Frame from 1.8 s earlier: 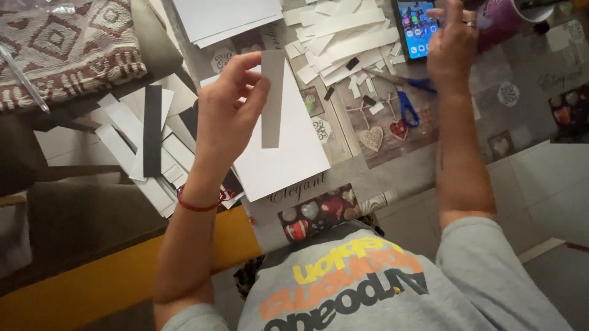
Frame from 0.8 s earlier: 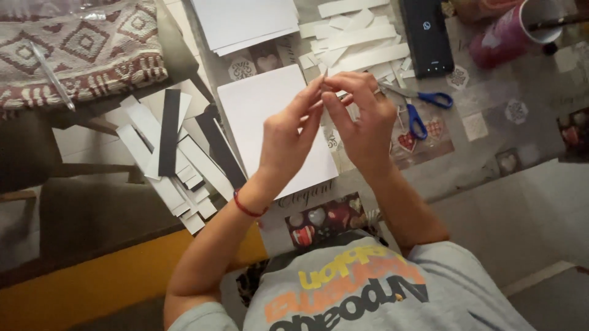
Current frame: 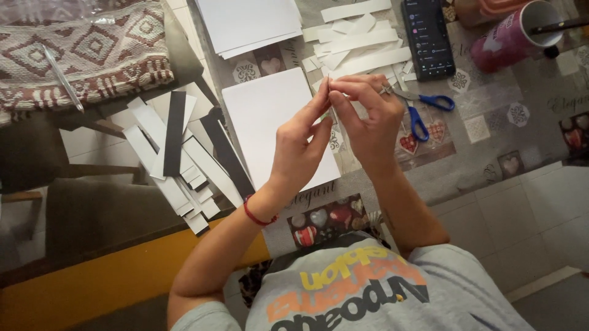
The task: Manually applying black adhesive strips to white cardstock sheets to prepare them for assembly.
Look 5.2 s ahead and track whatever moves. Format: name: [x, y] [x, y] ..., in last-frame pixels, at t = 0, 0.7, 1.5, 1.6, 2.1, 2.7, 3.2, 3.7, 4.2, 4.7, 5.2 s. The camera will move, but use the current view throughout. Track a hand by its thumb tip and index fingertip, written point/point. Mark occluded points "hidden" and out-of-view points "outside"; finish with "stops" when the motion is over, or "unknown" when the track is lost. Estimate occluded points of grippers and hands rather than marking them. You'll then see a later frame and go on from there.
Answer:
black adhesive strip: [330, 99] [327, 101] [327, 100] [327, 99] [326, 100] [323, 119] stops
left hand: [328, 119]/[324, 81] [326, 118]/[323, 82] [327, 118]/[324, 84] [327, 116]/[324, 84] [327, 116]/[323, 85] [311, 101]/[316, 84] stops
right hand: [329, 91]/[331, 85] [326, 89]/[328, 85] [332, 89]/[329, 86] [331, 88]/[329, 86] [329, 91]/[328, 84] [432, 44]/[434, 18] [453, 52]/[447, 14] [410, 57]/[460, 17] [430, 38]/[460, 18] [448, 35]/[442, 34] [458, 30]/[452, 22]

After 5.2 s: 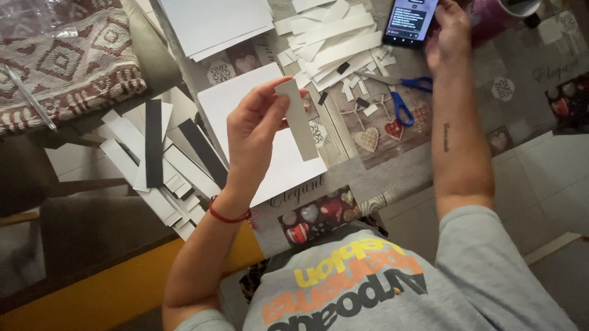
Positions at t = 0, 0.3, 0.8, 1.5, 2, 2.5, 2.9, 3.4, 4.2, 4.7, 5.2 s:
black adhesive strip: [298, 120] [300, 121] [302, 120] [304, 122] [308, 123] [305, 122] [299, 109] [271, 81] stops
smartphone: [411, 11] [418, 12] [419, 11] [420, 14] stops
left hand: [285, 100]/[291, 83] [287, 101]/[293, 84] [287, 102]/[294, 85] [289, 103]/[297, 89] [293, 103]/[301, 89] [290, 102]/[298, 87] [279, 99]/[283, 84] [261, 99]/[244, 64] [264, 100]/[245, 64] stops
right hand: [434, 7]/outside [442, 10]/outside [446, 7]/outside [443, 22]/[445, 14] [444, 23]/[448, 16] [444, 32]/[454, 23] [310, 89]/[309, 79] [253, 75]/[254, 59] [252, 70]/[252, 61] stops

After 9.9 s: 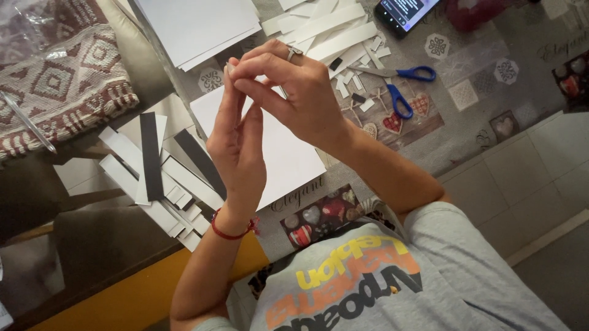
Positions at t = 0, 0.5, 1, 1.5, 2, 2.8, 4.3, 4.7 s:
black adhesive strip: [253, 83] [253, 83] [255, 82] [259, 84] [258, 91] [189, 76] [238, 104] [252, 126]
white backing paper strip: hidden hidden hidden hidden hidden [273, 36] [308, 7] [308, 7]
left hand: [256, 109]/[231, 73] [257, 109]/[230, 74] [258, 108]/[230, 73] [255, 104]/[232, 72] [241, 103]/[234, 90] [149, 103]/[144, 104] [188, 106]/[189, 103] [213, 124]/[214, 129]
right hand: [238, 82]/[234, 72] [239, 82]/[235, 71] [239, 81]/[236, 71] [247, 76]/[247, 76] [246, 85]/[248, 87] [308, 31]/[304, 35] [313, 34]/[301, 26] [276, 109]/[277, 118]

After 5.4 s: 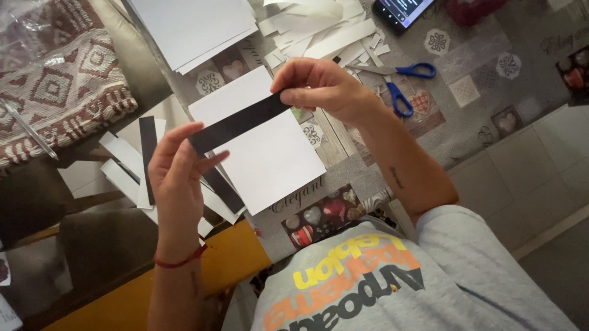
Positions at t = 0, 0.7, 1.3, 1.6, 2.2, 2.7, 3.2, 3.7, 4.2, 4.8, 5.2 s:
black adhesive strip: [239, 123] [242, 113] [242, 113] [243, 112] [243, 112] [243, 101] [240, 111] stops
left hand: [190, 146]/[197, 129] [200, 142]/[207, 143] [200, 133]/[201, 141] [203, 134]/[201, 140] [205, 133]/[202, 142] [200, 120]/[195, 134] [198, 124]/[194, 136] [203, 126]/[197, 139] stops
right hand: [284, 100]/[276, 95] [282, 93]/[271, 85] [277, 88]/[275, 84] [280, 89]/[274, 79] [281, 85]/[281, 82] [282, 73]/[274, 67] [275, 85]/[273, 77] [275, 90]/[276, 80] stops

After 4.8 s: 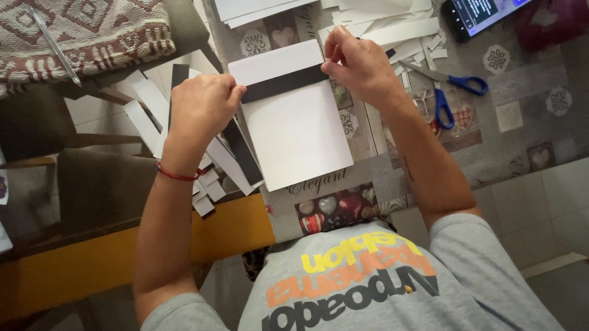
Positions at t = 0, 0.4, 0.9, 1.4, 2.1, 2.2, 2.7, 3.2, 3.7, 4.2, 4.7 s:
left hand: [241, 86]/[231, 100] [243, 85]/[232, 100] [242, 86]/[232, 99] [242, 88]/[231, 100] [243, 89]/[232, 104] [243, 89]/[231, 104] [243, 91]/[221, 108] [248, 93]/[241, 86] [292, 125]/[279, 87] [290, 132]/[263, 90] [282, 134]/[244, 95]
right hand: [324, 68]/[329, 58] [324, 67]/[330, 57] [325, 68]/[330, 59] [324, 68]/[330, 61] [324, 68]/[330, 61] [324, 68]/[330, 61] [324, 67]/[329, 60] [322, 63]/[320, 62] [280, 121]/[276, 82] [295, 124]/[298, 71] [302, 119]/[313, 65]

